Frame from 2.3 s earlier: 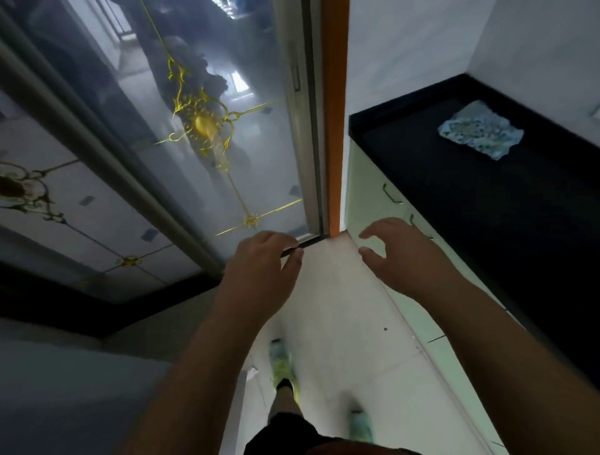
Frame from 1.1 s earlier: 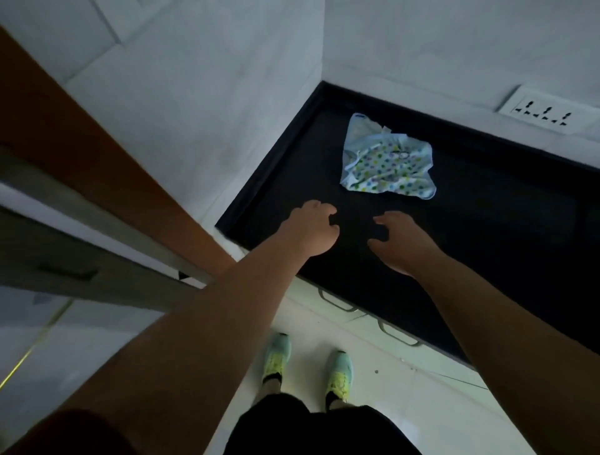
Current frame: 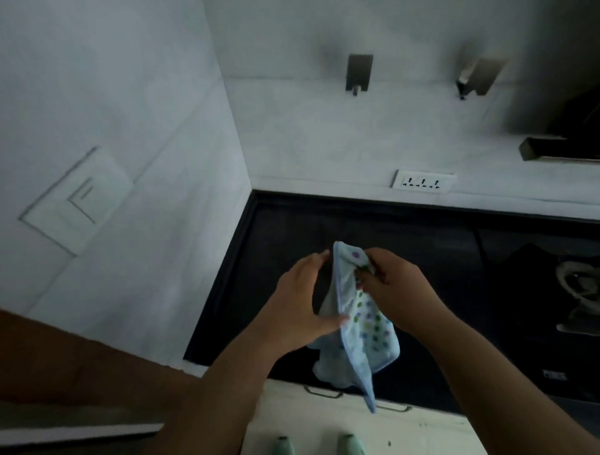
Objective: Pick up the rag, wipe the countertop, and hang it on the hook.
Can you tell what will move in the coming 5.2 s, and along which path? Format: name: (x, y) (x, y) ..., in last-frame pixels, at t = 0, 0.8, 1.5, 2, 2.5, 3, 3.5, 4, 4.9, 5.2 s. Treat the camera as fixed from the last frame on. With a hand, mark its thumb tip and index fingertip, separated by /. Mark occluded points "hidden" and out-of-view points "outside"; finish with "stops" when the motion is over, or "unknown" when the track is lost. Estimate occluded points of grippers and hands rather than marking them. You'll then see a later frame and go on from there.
light blue polka-dot rag: (356, 319) (457, 361) outside hidden hidden hidden hidden hidden outside outside
left hand: (350, 317)/(332, 256) (462, 342)/(510, 334) outside unknown
right hand: (361, 273)/(355, 270) (504, 380)/(520, 350) unknown

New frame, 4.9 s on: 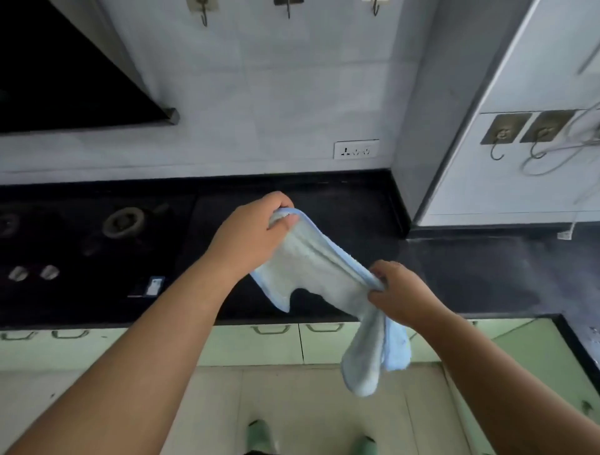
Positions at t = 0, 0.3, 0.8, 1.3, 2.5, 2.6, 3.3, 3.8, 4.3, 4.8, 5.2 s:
light blue polka-dot rag: (333, 281) (297, 257) (282, 195) (284, 241) (292, 208) (311, 207) (311, 234) (262, 254) (311, 258) (325, 265) (307, 251)
left hand: (292, 213)/(292, 216) (233, 209)/(231, 215) (202, 202)/(210, 199) (255, 257)/(255, 246) (292, 201)/(285, 190) (311, 202)/(305, 191) (305, 238)/(304, 225) (257, 260)/(252, 248) (314, 261)/(306, 246) (321, 281)/(324, 270) (298, 219)/(305, 219)
right hand: (375, 295)/(369, 281) (377, 262)/(376, 255) (364, 223)/(347, 205) (319, 259)/(320, 251) (296, 202)/(305, 189) (316, 203)/(328, 190) (312, 237)/(328, 223) (263, 253)/(278, 237) (318, 254)/(329, 238) (328, 268)/(340, 255) (323, 231)/(321, 226)

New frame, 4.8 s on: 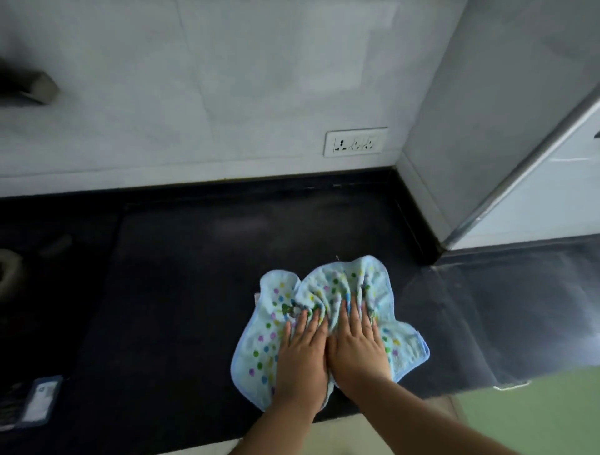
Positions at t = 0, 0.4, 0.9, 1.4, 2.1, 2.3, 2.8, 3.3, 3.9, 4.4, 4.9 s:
light blue polka-dot rag: (328, 321) (319, 345) hidden hidden hidden hidden hidden hidden hidden hidden outside
left hand: (326, 349)/(325, 324) (298, 288)/(309, 282) unknown
right hand: (335, 331)/(347, 303) (346, 308)/(335, 289) unknown

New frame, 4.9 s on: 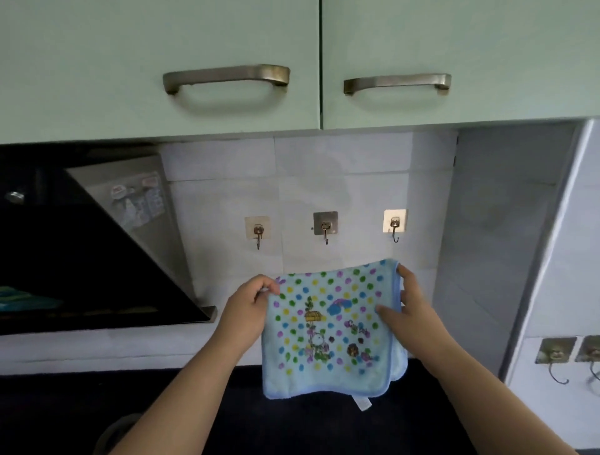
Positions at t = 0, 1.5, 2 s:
light blue polka-dot rag: (330, 330) (334, 278) (335, 277)
left hand: (262, 294)/(279, 298) (323, 271)/(322, 260) (321, 267)/(318, 260)
right hand: (379, 306)/(394, 264) (349, 282)/(362, 268) (342, 264)/(344, 258)

